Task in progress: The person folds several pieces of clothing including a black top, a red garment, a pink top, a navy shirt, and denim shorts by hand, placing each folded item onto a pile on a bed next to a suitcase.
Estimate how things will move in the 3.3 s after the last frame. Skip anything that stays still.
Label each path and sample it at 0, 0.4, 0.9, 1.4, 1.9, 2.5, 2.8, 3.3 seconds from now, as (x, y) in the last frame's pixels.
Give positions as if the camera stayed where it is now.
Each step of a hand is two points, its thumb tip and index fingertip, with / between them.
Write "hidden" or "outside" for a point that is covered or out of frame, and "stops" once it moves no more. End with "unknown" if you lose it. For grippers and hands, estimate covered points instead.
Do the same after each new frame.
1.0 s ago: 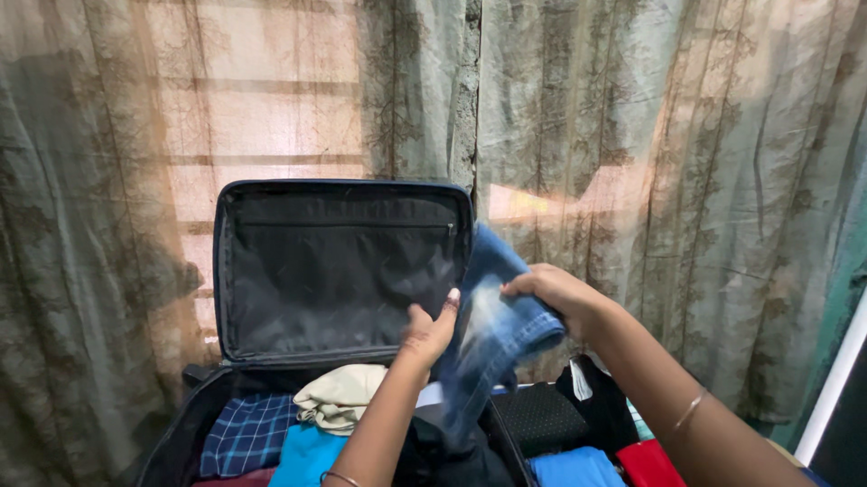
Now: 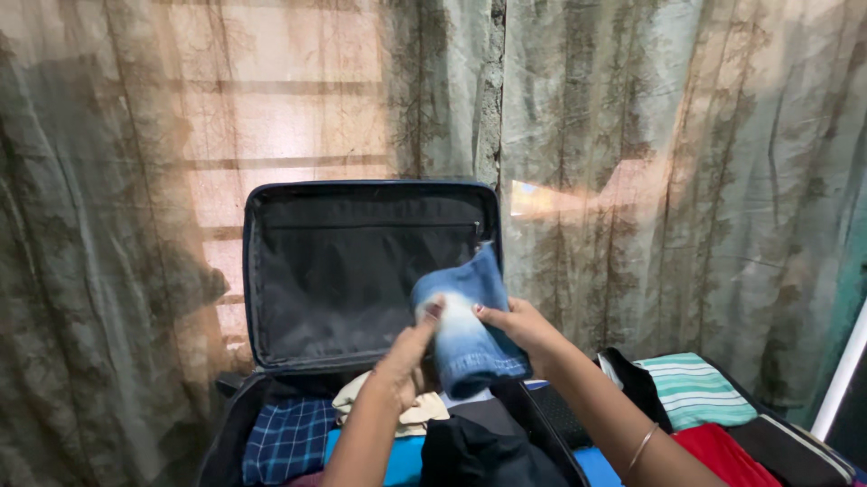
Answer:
faded blue denim shorts: (469, 322) (458, 304) (567, 310) (627, 362) (662, 429) (637, 372) (622, 378) (612, 384)
left hand: (435, 304)/(449, 322) (453, 309)/(448, 306) (540, 295)/(534, 301) (576, 330)/(582, 356) (606, 403)/(596, 410) (624, 355)/(586, 364) (615, 376)/(583, 353) (606, 384)/(587, 361)
right hand: (478, 306)/(471, 310) (518, 304)/(508, 315) (595, 308)/(585, 304) (666, 319)/(664, 326) (690, 381)/(691, 391) (678, 378)/(677, 381) (652, 388)/(664, 373) (614, 384)/(609, 366)

